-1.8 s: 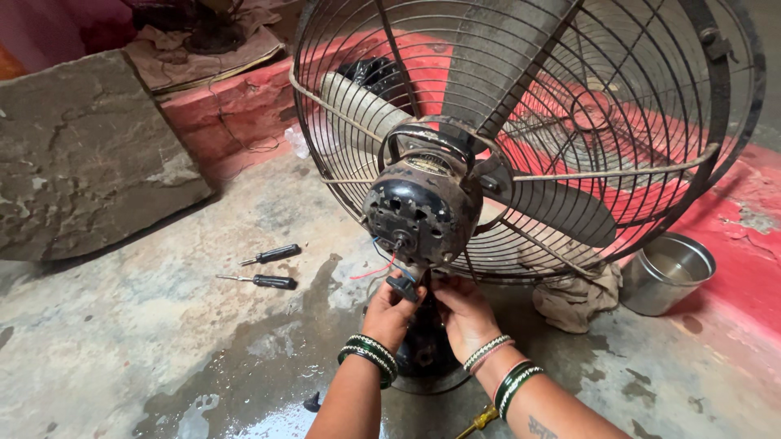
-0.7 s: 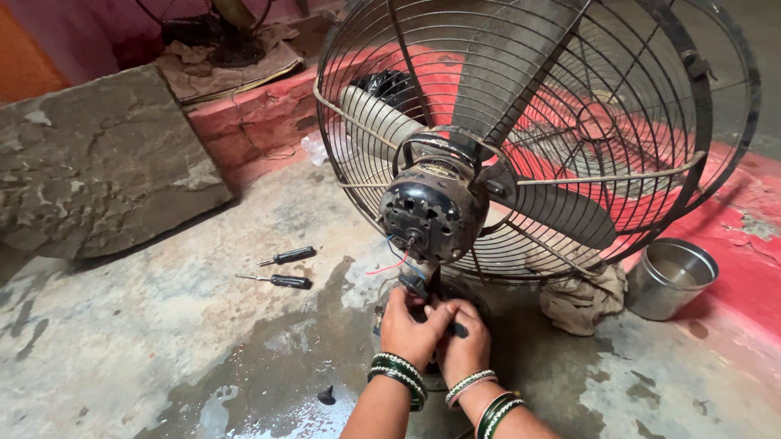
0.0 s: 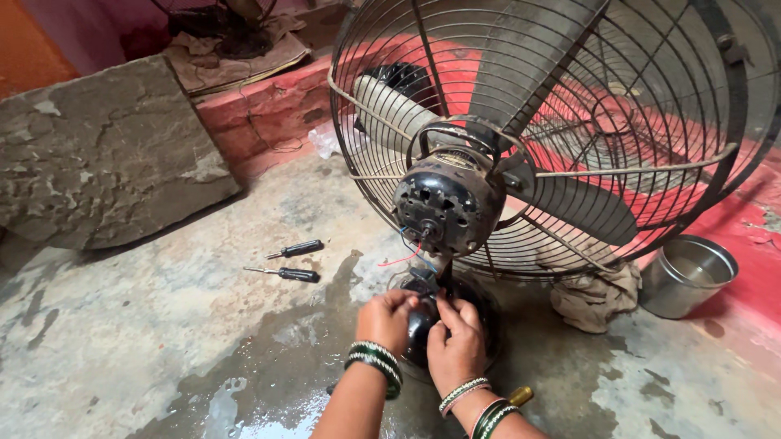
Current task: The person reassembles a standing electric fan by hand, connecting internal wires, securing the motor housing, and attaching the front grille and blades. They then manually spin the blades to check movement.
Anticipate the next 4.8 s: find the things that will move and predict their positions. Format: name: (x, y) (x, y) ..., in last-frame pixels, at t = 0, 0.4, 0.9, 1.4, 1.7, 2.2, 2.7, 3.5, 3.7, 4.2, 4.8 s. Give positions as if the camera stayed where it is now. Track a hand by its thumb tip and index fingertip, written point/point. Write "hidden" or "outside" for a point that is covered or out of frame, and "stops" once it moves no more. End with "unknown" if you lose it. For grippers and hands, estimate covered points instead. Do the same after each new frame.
black metal electric fan: (470, 185) (465, 192) (470, 199) stops
left hand: (414, 298)/(414, 295) (403, 284)/(411, 276) (417, 279)/(414, 270) (426, 276)/(424, 266) (423, 272)/(423, 267) (430, 299)/(429, 275) (446, 298)/(434, 274) (446, 298)/(436, 273) (446, 297)/(434, 275) (445, 297)/(432, 279) (443, 293)/(425, 282)
right hand: (439, 321)/(438, 295) (459, 303)/(460, 285) (454, 280)/(439, 284) (442, 270)/(430, 273) (447, 273)/(437, 274) (444, 268)/(435, 270) (452, 273)/(436, 273) (456, 295)/(446, 282) (458, 293)/(449, 280) (453, 301)/(443, 286) (447, 308)/(437, 301)

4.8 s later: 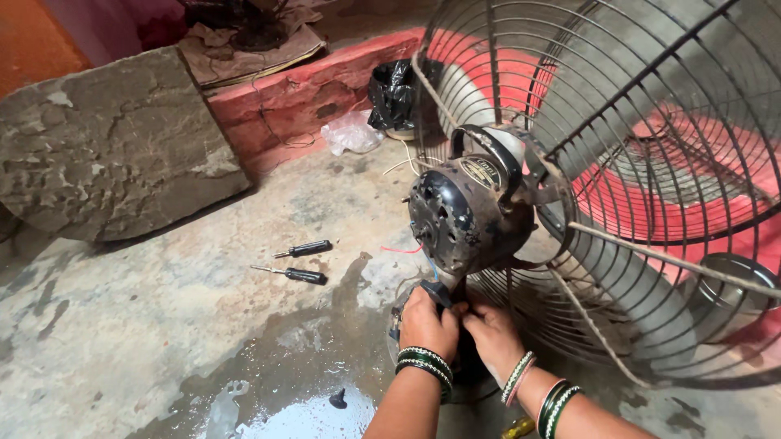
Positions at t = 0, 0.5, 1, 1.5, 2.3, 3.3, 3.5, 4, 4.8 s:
left hand: (460, 305)/(442, 291) (456, 305)/(441, 290) (449, 310)/(441, 293) (451, 312)/(441, 293) (448, 311)/(439, 289) (450, 311)/(447, 284) (449, 307)/(443, 279) (446, 311)/(445, 302) (450, 311)/(437, 273)
right hand: (463, 317)/(453, 309) (461, 323)/(454, 313) (464, 342)/(448, 318) (462, 345)/(455, 303) (470, 327)/(464, 304) (470, 293)/(469, 288) (472, 295)/(471, 288) (466, 327)/(463, 303) (470, 320)/(467, 291)

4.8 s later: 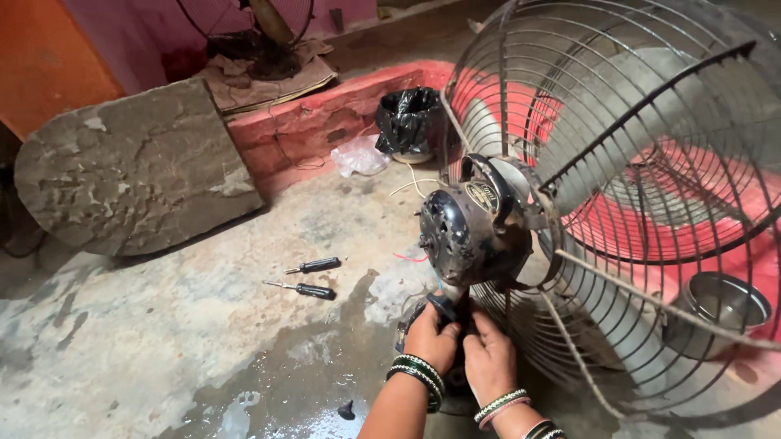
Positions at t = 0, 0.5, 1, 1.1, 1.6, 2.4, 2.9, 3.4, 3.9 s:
small black knob: (345, 410) (345, 410) (345, 410) (345, 410) (345, 410) hidden hidden (426, 361) (431, 360)
left hand: (454, 323)/(441, 287) (445, 319)/(440, 295) (423, 309)/(388, 283) (421, 307)/(393, 281) (448, 297)/(427, 276) (350, 395)/(347, 381) (363, 366)/(357, 365) (416, 361)/(419, 344) (423, 358)/(426, 345)
right hand: (472, 333)/(470, 305) (471, 332)/(460, 307) (493, 314)/(493, 294) (493, 314)/(492, 294) (482, 294)/(484, 280) (480, 348)/(478, 342) (455, 358)/(451, 351) (435, 366)/(432, 350) (436, 366)/(433, 350)

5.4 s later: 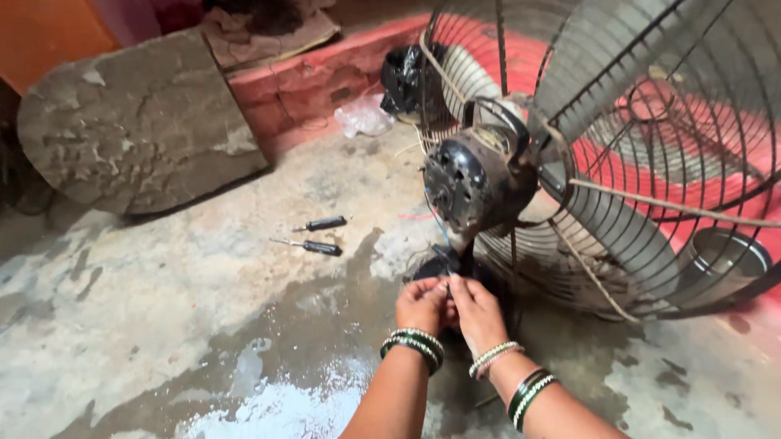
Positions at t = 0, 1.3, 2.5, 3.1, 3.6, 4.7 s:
small black knob: (444, 283) (450, 299) (459, 329) stops
left hand: (440, 286)/(437, 284) (438, 288)/(433, 297) (446, 339)/(414, 291) (444, 340)/(419, 298) stops
right hand: (455, 284)/(443, 287) (455, 307)/(454, 287) (467, 337)/(459, 319) (466, 337)/(457, 322) (459, 343)/(457, 319) (455, 336)/(473, 327)

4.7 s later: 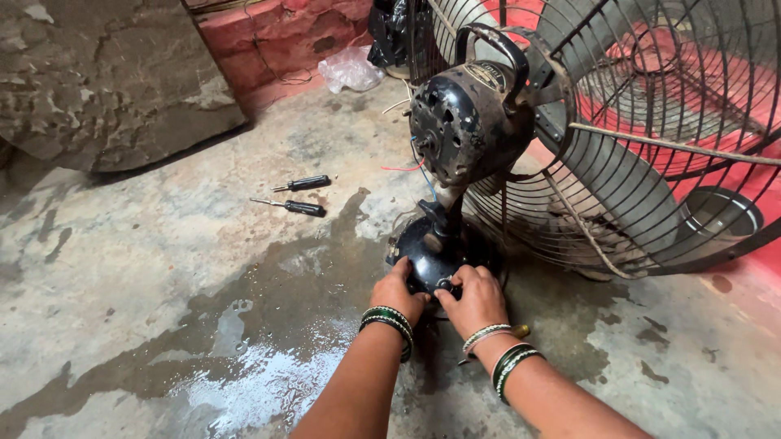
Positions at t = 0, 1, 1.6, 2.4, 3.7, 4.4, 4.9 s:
left hand: (427, 299)/(405, 258) (425, 301)/(406, 260) (423, 303)/(404, 258) (426, 303)/(409, 273) (427, 298)/(409, 273) (423, 295)/(410, 270) (426, 294)/(413, 281)
right hand: (439, 294)/(457, 284) (438, 294)/(459, 294) (440, 294)/(454, 290) (447, 301)/(452, 289) (438, 291)/(444, 282) (437, 274)/(450, 274) (443, 292)/(448, 292)

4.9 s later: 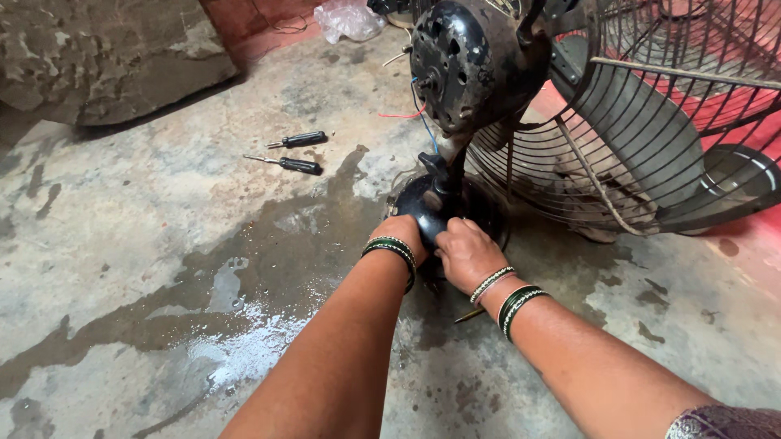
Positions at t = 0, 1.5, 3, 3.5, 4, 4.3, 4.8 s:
black metal electric fan: (505, 61) (506, 62) (507, 65) (507, 56) (506, 52) (504, 54) (510, 40)
left hand: (424, 253)/(411, 241) (422, 249)/(409, 231) (428, 263)/(411, 243) (428, 260)/(406, 215) (415, 162)/(374, 127) (414, 122)/(362, 76) (403, 83)/outside
right hand: (441, 252)/(446, 251) (433, 239)/(446, 239) (441, 258)/(444, 254) (435, 250)/(442, 238) (454, 168)/(462, 149) (477, 138)/(484, 147) outside

